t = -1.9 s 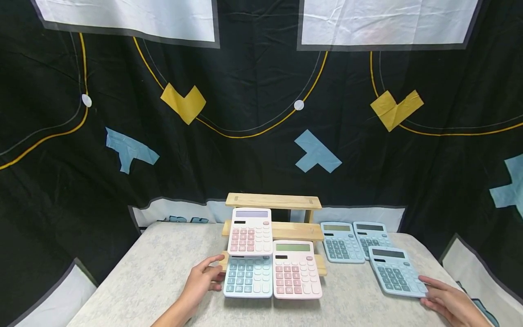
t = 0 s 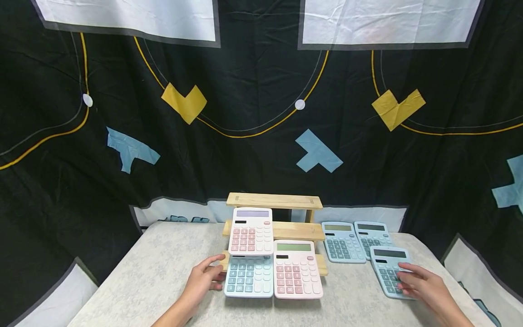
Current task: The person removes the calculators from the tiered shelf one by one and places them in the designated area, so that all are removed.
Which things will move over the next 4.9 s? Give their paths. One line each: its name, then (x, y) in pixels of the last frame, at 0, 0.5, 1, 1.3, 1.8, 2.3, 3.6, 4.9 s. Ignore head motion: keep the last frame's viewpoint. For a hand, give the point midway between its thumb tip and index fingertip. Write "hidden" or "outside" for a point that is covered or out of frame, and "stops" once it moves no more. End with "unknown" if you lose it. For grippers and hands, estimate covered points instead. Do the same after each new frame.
right hand: (390, 268) (364, 255) (339, 248) (326, 246) (309, 243) (293, 242) (265, 236) (265, 240)

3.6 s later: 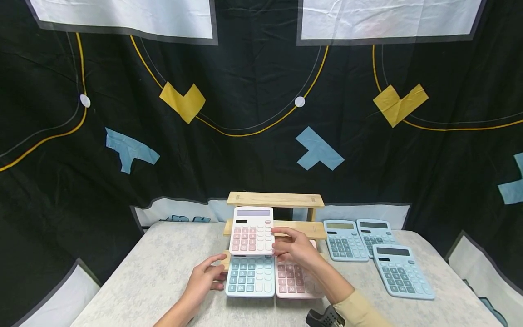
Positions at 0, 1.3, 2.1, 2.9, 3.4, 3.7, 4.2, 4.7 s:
pink calculator with purplish display: (253, 231) (254, 232) (270, 230) (296, 233) (311, 237) (320, 238) (336, 242) (352, 246)
right hand: (265, 236) (266, 239) (282, 240) (308, 242) (325, 245) (334, 247) (350, 253) (363, 258)

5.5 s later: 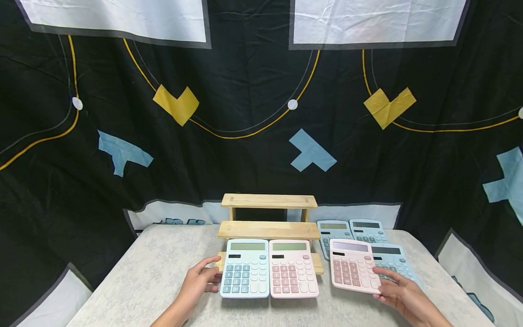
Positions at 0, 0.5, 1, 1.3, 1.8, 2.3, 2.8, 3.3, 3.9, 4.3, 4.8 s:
right hand: (367, 276) (365, 283) (360, 285) (357, 288) (356, 283) (355, 283) (360, 284) (378, 277) (403, 279) (398, 280) (402, 273)

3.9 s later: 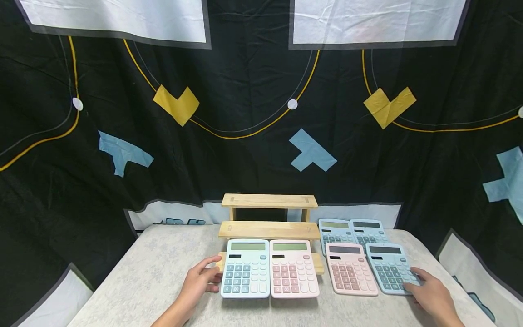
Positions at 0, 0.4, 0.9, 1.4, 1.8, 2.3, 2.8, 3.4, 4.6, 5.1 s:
right hand: (403, 278) (399, 280) (403, 273) (405, 270) (386, 265) (362, 262) (346, 262) (326, 264) (308, 272) (305, 276)

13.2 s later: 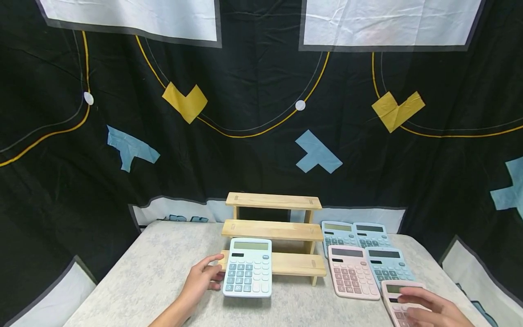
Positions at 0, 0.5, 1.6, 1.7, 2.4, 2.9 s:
right hand: (392, 301) (372, 289) (323, 278) (321, 277) (293, 273) (280, 270)

